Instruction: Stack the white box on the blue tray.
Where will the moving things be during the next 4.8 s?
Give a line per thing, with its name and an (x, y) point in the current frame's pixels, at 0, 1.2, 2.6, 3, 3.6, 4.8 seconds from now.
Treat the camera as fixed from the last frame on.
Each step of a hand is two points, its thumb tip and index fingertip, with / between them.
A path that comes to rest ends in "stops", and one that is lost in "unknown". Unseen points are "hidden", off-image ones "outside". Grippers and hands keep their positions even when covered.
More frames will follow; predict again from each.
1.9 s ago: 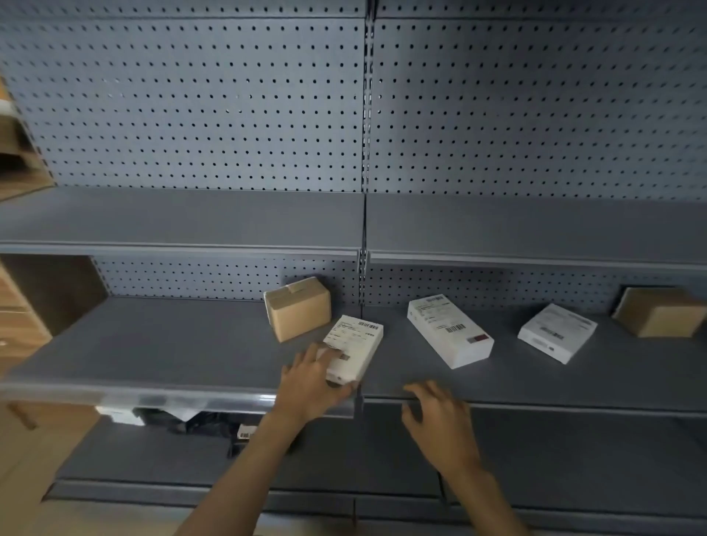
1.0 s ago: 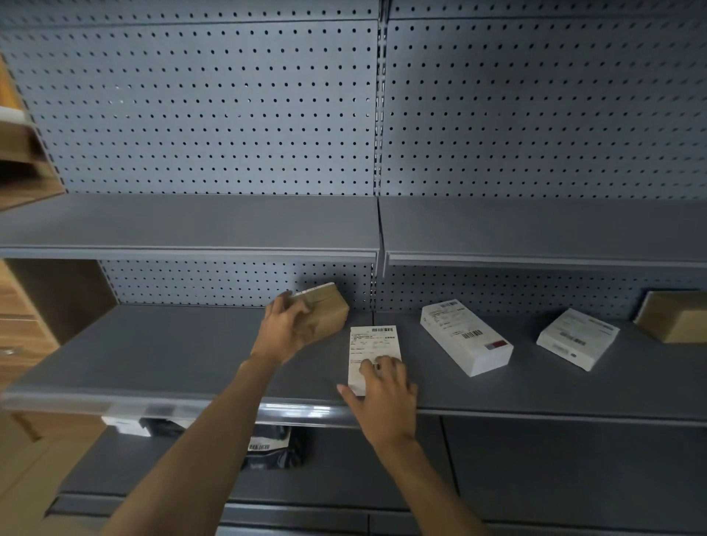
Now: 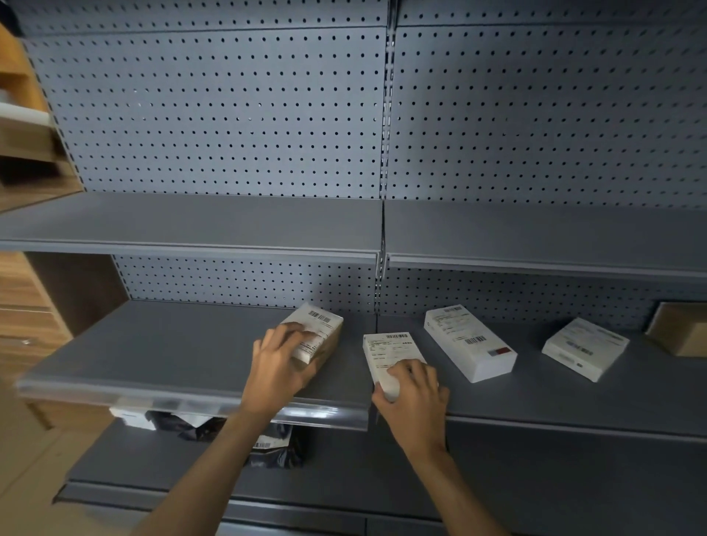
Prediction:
small brown box with white label: (310, 336) outside outside outside outside outside
flat white box: (394, 362) outside outside outside outside outside
left hand: (317, 364)/(312, 339) outside outside outside outside outside

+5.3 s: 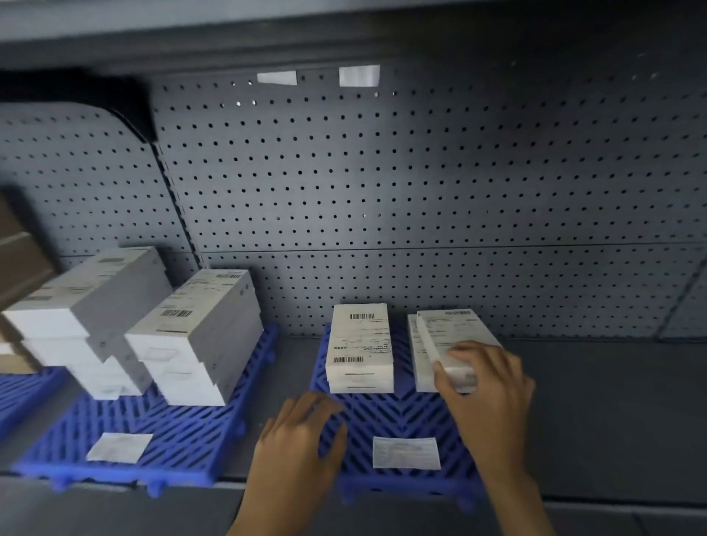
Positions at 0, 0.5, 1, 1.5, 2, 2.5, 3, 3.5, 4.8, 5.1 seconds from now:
flat white box: (460, 345) (447, 337) stops
long white box with red mark: hidden hidden outside outside outside outside (335, 535) outside stops
left hand: (344, 434)/(344, 414) (347, 454)/(346, 425) outside outside outside outside outside/(346, 527) outside stops
right hand: (435, 374)/(452, 359) (423, 376)/(436, 356) outside outside outside outside outside outside outside outside

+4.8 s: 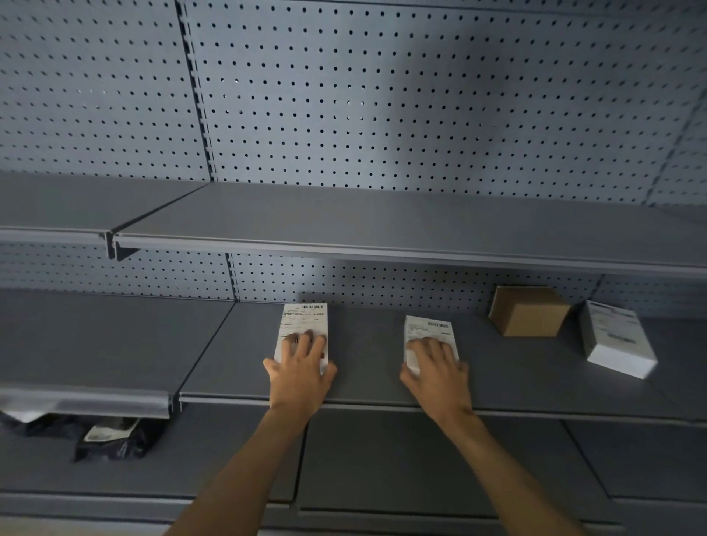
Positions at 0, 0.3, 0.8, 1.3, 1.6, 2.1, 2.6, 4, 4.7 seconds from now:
long white box with red mark: (303, 337) (302, 336) (286, 353) (178, 237) outside hidden hidden outside outside
flat white box: (430, 344) (429, 355) (421, 342) (518, 83) hidden hidden hidden hidden outside
left hand: (325, 361)/(314, 346) (330, 365)/(319, 343) (312, 392)/(312, 357) (200, 265)/(236, 225) unknown
right hand: (405, 370)/(411, 355) (407, 387)/(419, 367) (405, 397)/(414, 377) (494, 227)/(485, 214) unknown

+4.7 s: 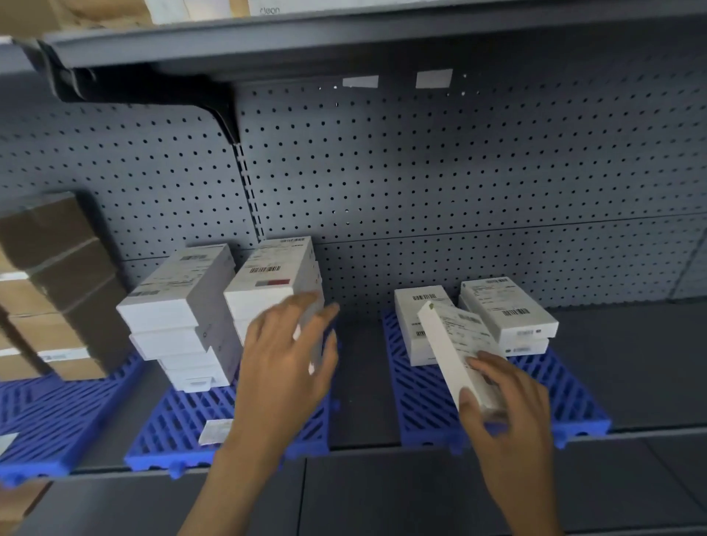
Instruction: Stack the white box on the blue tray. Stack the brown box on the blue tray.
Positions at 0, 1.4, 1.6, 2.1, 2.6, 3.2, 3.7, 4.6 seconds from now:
flat white box: (464, 357) (430, 303) (430, 303) (430, 303) (430, 303) (430, 303) (430, 303) hidden
left hand: (328, 333)/(327, 310) outside outside outside outside outside outside outside
right hand: (463, 389)/(470, 363) (439, 488)/(445, 450) outside outside outside outside outside outside

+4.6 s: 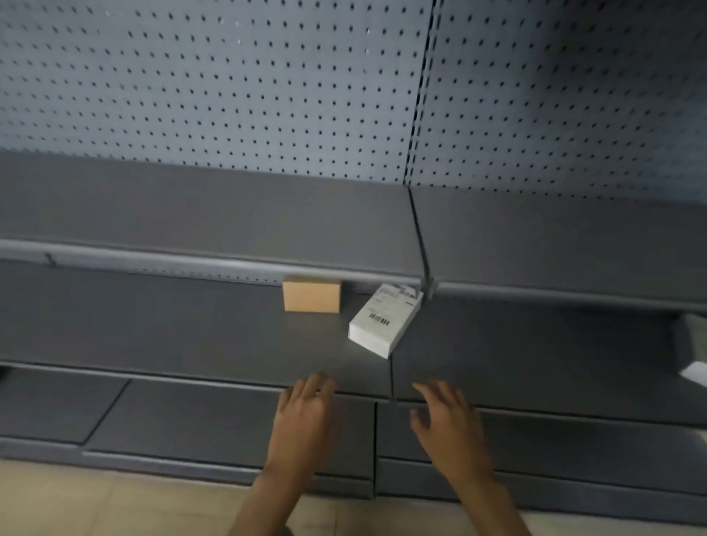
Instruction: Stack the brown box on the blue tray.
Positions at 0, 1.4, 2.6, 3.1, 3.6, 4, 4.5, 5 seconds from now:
small brown box with white label: (312, 295) (312, 295) (313, 317) (317, 336) (321, 340) (318, 339) (264, 355) outside
long white box with red stripe: (386, 318) (404, 327) (403, 323) (401, 320) (399, 314) (387, 334) (373, 350) outside
left hand: (333, 422)/(336, 398) (392, 346)/(370, 323) (313, 330)/(322, 297) (321, 342)/(318, 309) (327, 359)/(320, 324) (325, 373)/(313, 333) (278, 417)/(269, 371) outside
right hand: (414, 422)/(417, 393) (410, 402)/(411, 375) (385, 357)/(401, 345) (381, 347)/(399, 333) (379, 336)/(398, 320) (376, 363)/(393, 351) (369, 391)/(388, 380) unknown

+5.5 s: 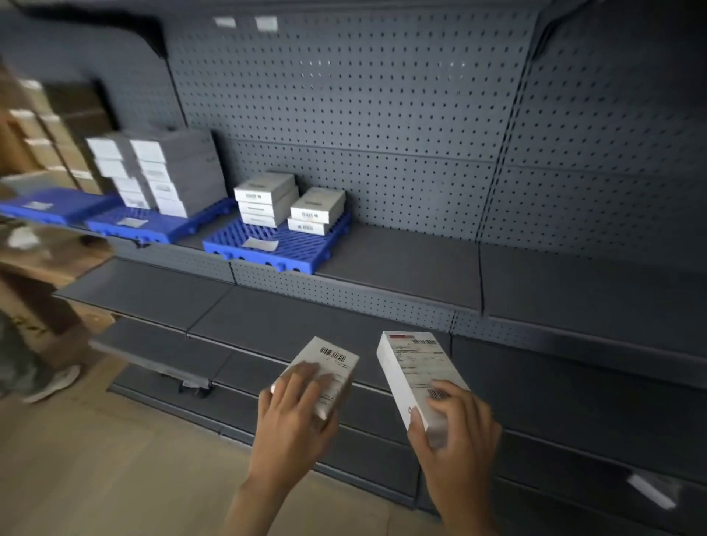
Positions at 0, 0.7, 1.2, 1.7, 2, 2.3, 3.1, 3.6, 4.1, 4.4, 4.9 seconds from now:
small brown box with white label: (318, 377) (135, 265) (54, 216) (39, 156) (26, 145) (15, 141) outside outside (7, 88) (18, 90) outside
long white box with red stripe: (422, 381) (241, 255) (163, 183) (143, 136) (126, 130) (129, 126) (117, 124) stops
left hand: (335, 420)/(330, 386) (166, 295)/(152, 265) (81, 237)/(69, 215) (60, 173)/(49, 154) (46, 161)/(38, 143) (31, 157)/(27, 143) outside/(1, 145) outside (20, 92)/(17, 77) (34, 95)/(28, 74) (2, 164)/(15, 152)
right hand: (414, 415)/(428, 409) (213, 269)/(229, 264) (128, 189)/(144, 187) (110, 138)/(122, 136) (86, 129)/(99, 128) (83, 125)/(86, 121) (68, 128)/(71, 115) (32, 174)/(44, 169) (30, 177)/(42, 174) (30, 179)/(41, 177) (31, 188)/(43, 185)

